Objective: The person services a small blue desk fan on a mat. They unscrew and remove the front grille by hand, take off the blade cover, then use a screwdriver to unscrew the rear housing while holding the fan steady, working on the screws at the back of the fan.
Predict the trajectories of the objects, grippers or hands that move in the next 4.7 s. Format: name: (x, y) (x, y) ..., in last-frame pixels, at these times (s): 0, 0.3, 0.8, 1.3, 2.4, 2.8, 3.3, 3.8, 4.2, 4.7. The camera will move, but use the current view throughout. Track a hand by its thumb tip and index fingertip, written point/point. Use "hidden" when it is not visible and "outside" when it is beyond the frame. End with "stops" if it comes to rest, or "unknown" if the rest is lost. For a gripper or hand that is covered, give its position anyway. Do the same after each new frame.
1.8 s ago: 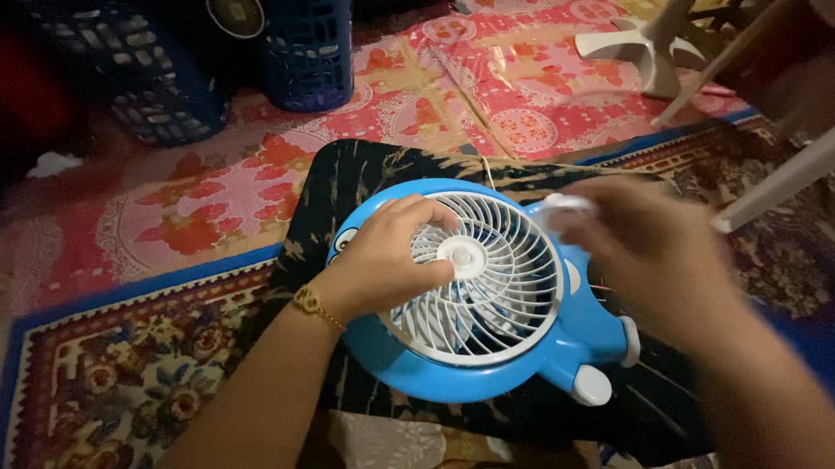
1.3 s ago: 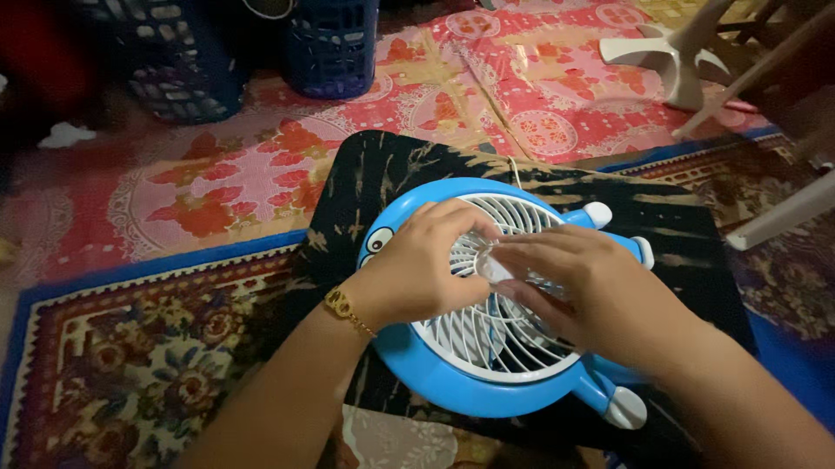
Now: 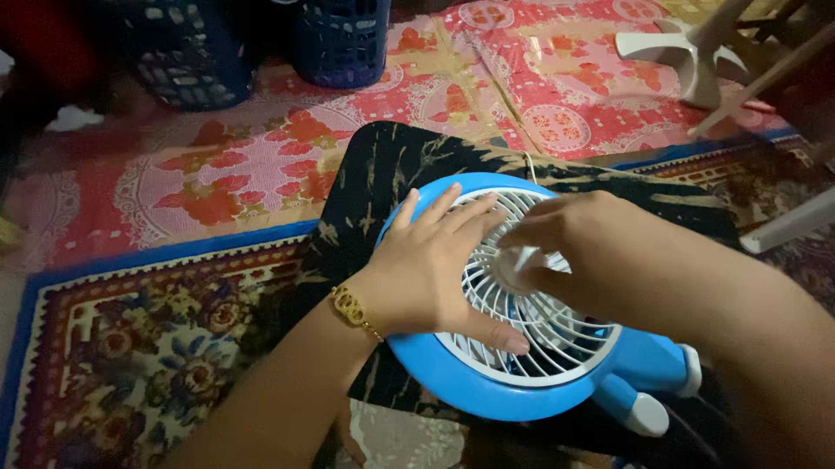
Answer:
blue desk fan: (515, 294) (556, 300) (574, 299) (592, 304) (644, 265) (649, 269) (653, 253) (662, 250) (660, 242) (673, 245)
white grille knob: (521, 264) (568, 275) (574, 277) (601, 283) (650, 242) (660, 238) (652, 230) (674, 227) (659, 218) (683, 219)
left hand: (509, 352)/(498, 211) (555, 362)/(536, 218) (577, 362)/(554, 218) (596, 365)/(570, 224) (652, 322)/(624, 190) (653, 328)/(635, 196) (662, 307)/(630, 181) (673, 303)/(639, 177) (674, 296)/(641, 171) (686, 296)/(653, 172)
right hand: (505, 284)/(498, 253) (576, 297)/(550, 278) (602, 290)/(594, 292) (606, 302)/(586, 284) (663, 257)/(661, 242) (640, 253)/(680, 254) (690, 245)/(674, 245) (709, 246)/(669, 250) (682, 236)/(693, 232) (689, 230)/(687, 208)

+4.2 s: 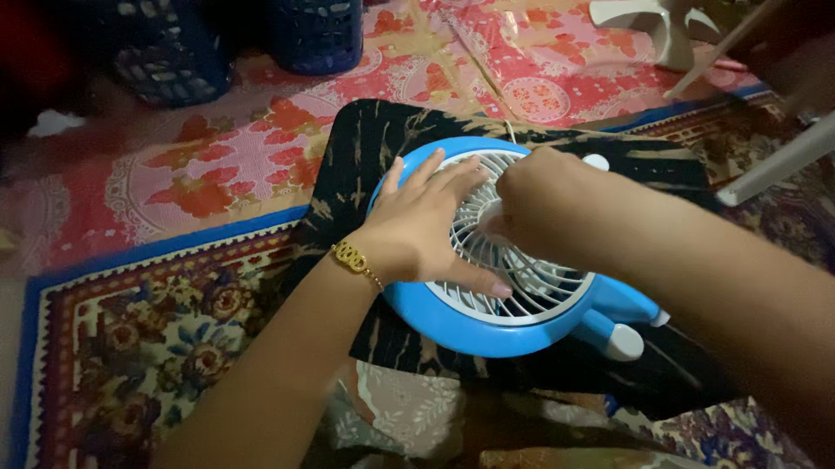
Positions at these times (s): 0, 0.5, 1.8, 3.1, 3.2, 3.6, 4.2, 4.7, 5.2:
blue desk fan: (493, 245) (507, 247) (533, 256) (542, 277) (541, 276) (538, 273) (543, 268) (532, 268) (530, 265)
white grille knob: (494, 219) (513, 219) (539, 230) (546, 243) (544, 240) (545, 247) (549, 246) (541, 237) (532, 233)
left hand: (499, 303)/(479, 169) (512, 301)/(492, 170) (545, 311)/(510, 174) (543, 332)/(526, 198) (544, 327)/(530, 193) (553, 331)/(522, 191) (554, 327)/(524, 188) (538, 321)/(522, 187) (540, 322)/(512, 187)
right hand: (514, 237)/(529, 231) (513, 231)/(522, 206) (538, 236)/(564, 227) (533, 280)/(554, 251) (532, 275)/(559, 249) (540, 265)/(548, 241) (550, 267)/(540, 231) (526, 265)/(544, 236) (530, 247)/(553, 249)

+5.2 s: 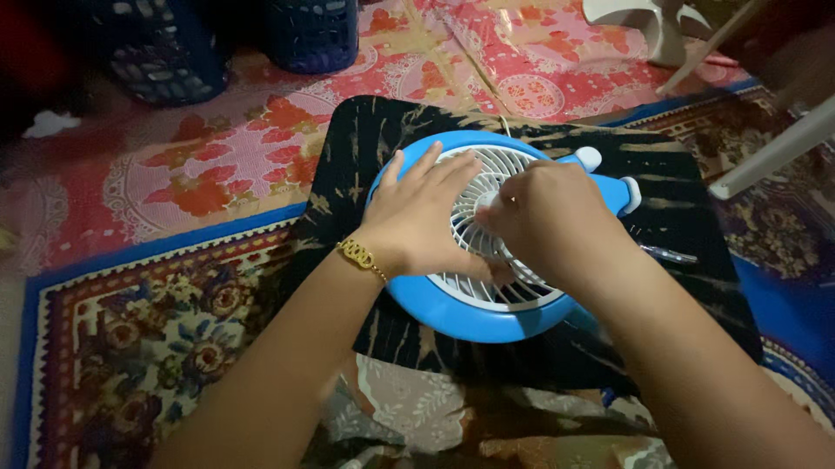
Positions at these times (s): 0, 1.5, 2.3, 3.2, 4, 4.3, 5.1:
white grille knob: (489, 203) (513, 220) (506, 208) (507, 207) (539, 157) (512, 211) (507, 210)
left hand: (496, 288)/(471, 160) (500, 293)/(478, 159) (505, 287)/(476, 154) (511, 291)/(478, 149) stops
right hand: (487, 216)/(511, 219) (519, 248)/(481, 207) (508, 219)/(488, 179) (508, 222)/(487, 194) (549, 170)/(545, 157) (523, 226)/(504, 197) (501, 227)/(522, 212)

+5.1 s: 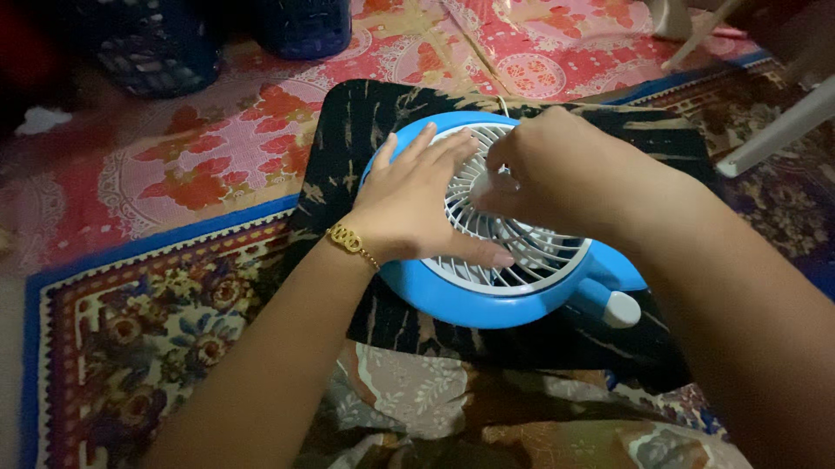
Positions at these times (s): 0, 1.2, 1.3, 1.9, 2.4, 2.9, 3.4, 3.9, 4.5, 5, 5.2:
right hand: (486, 205)/(507, 189) (501, 208)/(516, 187) (505, 217)/(497, 175) (506, 205)/(498, 161) (510, 217)/(497, 178) (506, 208)/(504, 179) (495, 203)/(504, 170) (500, 201)/(517, 180) (505, 182)/(565, 182) (506, 177)/(535, 157) (500, 205)/(512, 176)

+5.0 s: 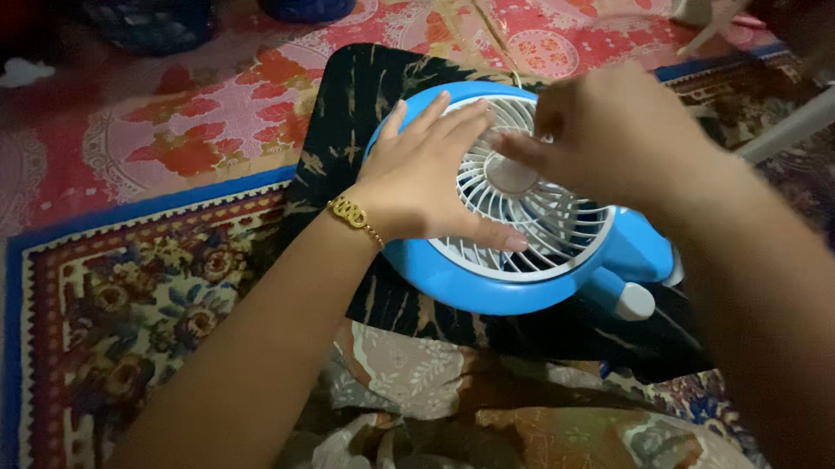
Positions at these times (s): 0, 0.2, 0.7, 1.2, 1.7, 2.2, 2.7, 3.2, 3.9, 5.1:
blue desk fan: (502, 198) (501, 198) (500, 198) (497, 199) (498, 196) (500, 200) (496, 199) (491, 210) (498, 213) (472, 171)
left hand: (512, 256)/(481, 108) (511, 257)/(481, 113) (510, 257)/(481, 112) (507, 257)/(481, 113) (508, 255)/(481, 109) (508, 260)/(488, 115) (501, 261)/(477, 119) (490, 248)/(475, 114) (390, 122)/(399, 102) (385, 48)/(401, 100)
right hand: (510, 158)/(543, 137) (502, 187)/(517, 157) (498, 188)/(520, 155) (512, 190)/(521, 158) (516, 192)/(501, 155) (511, 196)/(496, 149) (487, 194)/(512, 167) (502, 203)/(542, 171) (623, 295)/(631, 216) (596, 104)/(578, 135)

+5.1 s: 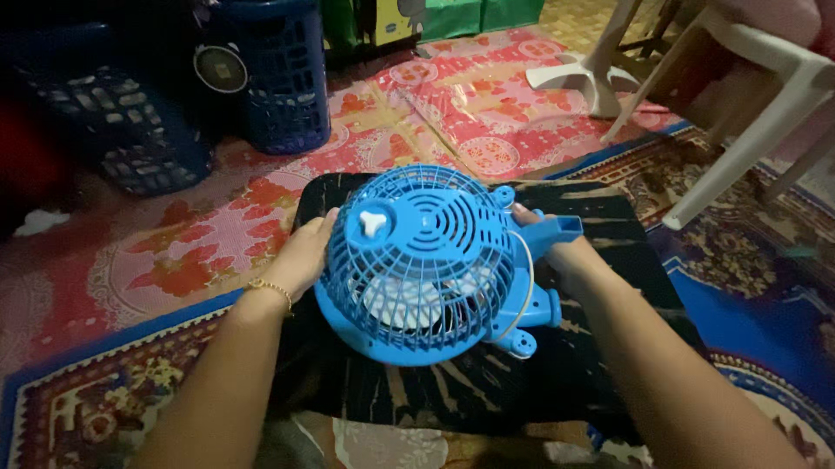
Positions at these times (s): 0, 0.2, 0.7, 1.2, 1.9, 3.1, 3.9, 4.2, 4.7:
blue desk fan: (428, 264) (421, 253) (411, 256) (404, 238) (415, 245) (417, 242) (448, 255) (441, 244) (441, 209)
white power cord: (530, 274) (530, 274) (530, 274) (546, 226) (540, 256) (519, 222) stops
small metal screw: hidden hidden hidden hidden hidden hidden (578, 280) (567, 271) (534, 255)
left hand: (346, 189)/(364, 219) (346, 180)/(347, 216) (333, 206)/(356, 236) (313, 251)/(336, 221) (459, 328)/(465, 307) (475, 342)/(487, 298) (444, 309)/(423, 200) (463, 221)/(418, 166) (456, 212)/(432, 156)
right hand: (512, 203)/(508, 226) (497, 195)/(481, 214) (527, 240)/(513, 248) (544, 216)/(535, 238) (515, 300)/(518, 273) (517, 244)/(498, 222) (583, 294)/(582, 292) (565, 282)/(566, 277) (546, 250)/(536, 250)

